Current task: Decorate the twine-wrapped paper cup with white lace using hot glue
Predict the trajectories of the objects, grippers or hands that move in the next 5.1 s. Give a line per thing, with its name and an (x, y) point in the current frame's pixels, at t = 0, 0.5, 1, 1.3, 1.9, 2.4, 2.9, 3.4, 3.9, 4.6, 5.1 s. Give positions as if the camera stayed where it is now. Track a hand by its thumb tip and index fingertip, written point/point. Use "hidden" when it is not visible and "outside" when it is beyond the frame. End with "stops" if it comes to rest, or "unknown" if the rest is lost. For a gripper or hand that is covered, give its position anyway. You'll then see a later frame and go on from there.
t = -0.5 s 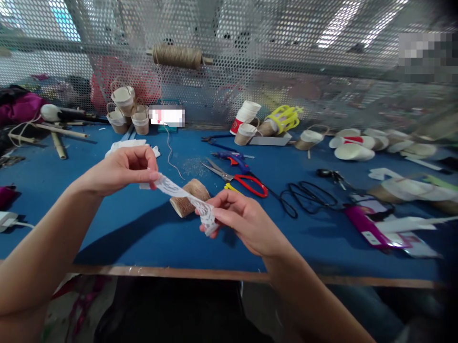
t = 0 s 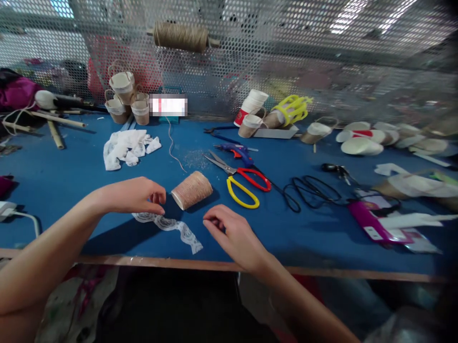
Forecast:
twine-wrapped paper cup: (192, 190) (192, 190) (192, 190) (192, 190) (192, 190) (192, 190) (192, 190) (192, 190) (192, 190) (192, 209) (201, 199)
white lace strip: (171, 226) (177, 229) (188, 211) (193, 193) (193, 178) (203, 185) (204, 183) (206, 184) (206, 184) (200, 187) (194, 179)
left hand: (165, 212)/(162, 209) (166, 222)/(162, 223) (187, 204)/(179, 204) (192, 184)/(180, 185) (194, 175)/(183, 177) (204, 182)/(190, 186) (206, 177)/(196, 177) (208, 177)/(198, 177) (208, 179)/(199, 176) (197, 181)/(191, 185) (188, 188)/(181, 179)
right hand: (204, 223)/(202, 226) (198, 237)/(198, 241) (200, 216)/(201, 204) (204, 200)/(208, 206) (208, 182)/(212, 188) (215, 193)/(218, 197) (217, 195)/(219, 199) (217, 196)/(220, 201) (216, 196)/(219, 200) (217, 197)/(222, 194) (227, 187)/(230, 178)

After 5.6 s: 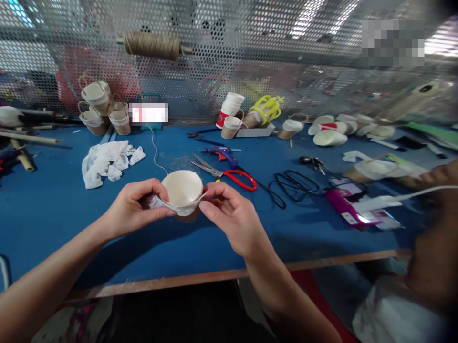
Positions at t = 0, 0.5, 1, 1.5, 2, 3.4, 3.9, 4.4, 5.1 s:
twine-wrapped paper cup: (183, 194) (186, 207) (187, 218) (187, 220) (186, 228) (180, 231) (182, 229) (191, 228) (189, 227)
left hand: (175, 212)/(166, 205) (173, 217)/(164, 206) (171, 221)/(164, 210) (171, 221)/(163, 210) (170, 216)/(168, 206) (183, 212)/(170, 217) (167, 215)/(173, 195) (160, 175)/(169, 203) (170, 206)/(159, 216)
right hand: (202, 203)/(205, 200) (204, 206)/(209, 210) (199, 215)/(195, 194) (199, 209)/(194, 197) (193, 200)/(199, 210) (185, 210)/(189, 212) (191, 203)/(196, 211) (202, 197)/(205, 204) (200, 198)/(203, 205)

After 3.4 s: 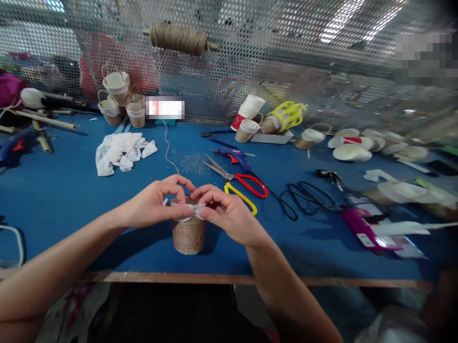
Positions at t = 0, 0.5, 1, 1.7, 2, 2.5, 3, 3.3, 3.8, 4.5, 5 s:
twine-wrapped paper cup: (189, 229) (191, 227) (200, 228) (198, 226) (199, 227) (199, 232) (200, 236) (197, 220) (196, 200) (192, 217) (196, 230)
white lace strip: (188, 210) (185, 206) (195, 203) (192, 204) (194, 203) (195, 208) (197, 214) (195, 217) (193, 218) (191, 214) (196, 215)
left hand: (194, 211)/(181, 213) (180, 212)/(186, 192) (174, 171)/(179, 199) (182, 203)/(170, 211) (181, 201)/(166, 212) (183, 203)/(169, 214) (185, 212)/(180, 215) (186, 212)/(177, 217) (189, 213)/(179, 212) (190, 214)/(180, 218) (186, 212)/(175, 218)
right hand: (197, 209)/(200, 212) (204, 203)/(207, 211) (217, 198)/(217, 205) (213, 199)/(215, 206) (216, 199)/(217, 206) (218, 204)/(217, 209) (217, 207)/(215, 211) (222, 206)/(208, 194) (200, 216)/(202, 213) (201, 211)/(200, 216) (221, 199)/(206, 201)

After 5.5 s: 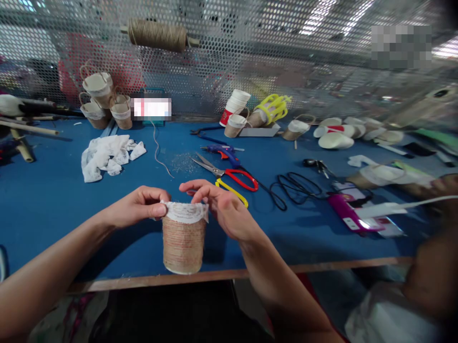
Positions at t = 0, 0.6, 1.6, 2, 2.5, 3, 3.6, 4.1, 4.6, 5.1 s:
twine-wrapped paper cup: (184, 238) (185, 240) (182, 235) (183, 233) (185, 238) (182, 232) (179, 238) (177, 219) (173, 210) (167, 190)
white lace strip: (184, 212) (183, 209) (184, 218) (178, 212) (180, 218) (178, 211) (174, 218) (190, 238) (189, 213) (184, 197)
left hand: (168, 208)/(160, 217) (164, 207)/(159, 217) (182, 216)/(169, 222) (176, 203)/(173, 204) (177, 217)/(171, 217) (173, 213)/(173, 204) (171, 216)/(165, 214) (175, 314)/(207, 277) (184, 221)/(182, 188) (171, 195)/(177, 174)
right hand: (222, 193)/(194, 210) (206, 203)/(203, 217) (181, 205)/(186, 218) (187, 200)/(192, 212) (192, 202)/(191, 218) (184, 203)/(191, 213) (180, 210)/(188, 219) (185, 198)/(190, 207) (198, 189)/(192, 191) (189, 182)/(194, 183)

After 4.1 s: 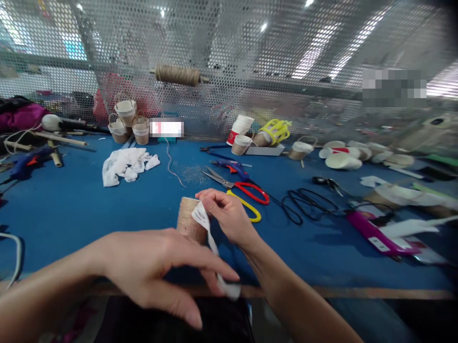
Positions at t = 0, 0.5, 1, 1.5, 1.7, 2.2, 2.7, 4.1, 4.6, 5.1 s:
twine-wrapped paper cup: (192, 219) (188, 209) (184, 190) (181, 196) (184, 198) (180, 198) (180, 195) (173, 197) stops
white lace strip: (208, 233) (205, 212) (200, 196) (193, 203) (193, 198) (185, 211) (184, 216) (178, 216) stops
blue hot glue gun: (235, 169) (235, 169) (235, 169) (235, 169) (235, 169) (235, 169) (233, 167) (232, 193) stops
left hand: (197, 304)/(228, 269) (200, 219)/(195, 193) (189, 191)/(192, 177) (179, 187)/(191, 189) (179, 185)/(191, 187) (191, 201)/(185, 190) (189, 204)/(183, 188) (181, 205)/(176, 190) (181, 203)/(174, 193) (181, 202)/(174, 195)
right hand: (201, 197)/(204, 209) (215, 187)/(208, 191) (206, 181)/(209, 184) (200, 196)/(202, 199) (199, 200)/(202, 203) (231, 163)/(233, 173) (234, 164)/(235, 162) (217, 205)/(228, 214) (218, 206)/(235, 216) unknown

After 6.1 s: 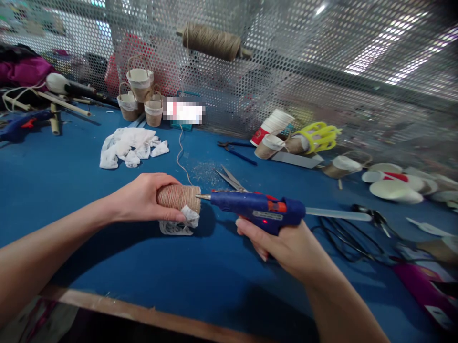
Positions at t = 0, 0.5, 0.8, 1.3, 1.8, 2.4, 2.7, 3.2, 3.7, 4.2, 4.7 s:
blue hot glue gun: (260, 208) (260, 211) (261, 208) (263, 210) (260, 213) (270, 205) (268, 209) (270, 204) (272, 203) (274, 203) (267, 209)
left hand: (185, 217)/(183, 193) (184, 214)/(181, 185) (184, 217)/(184, 185) (185, 215)/(184, 187) (184, 215)/(183, 188) (184, 219)/(186, 183) stops
right hand: (236, 218)/(247, 233) (235, 222)/(240, 228) (236, 218)/(247, 229) (236, 221)/(249, 234) (235, 225)/(242, 232) (243, 216)/(258, 239) (242, 221)/(254, 237) (245, 215)/(267, 244) (247, 214)/(264, 240) (248, 215)/(272, 245) (242, 221)/(254, 236)

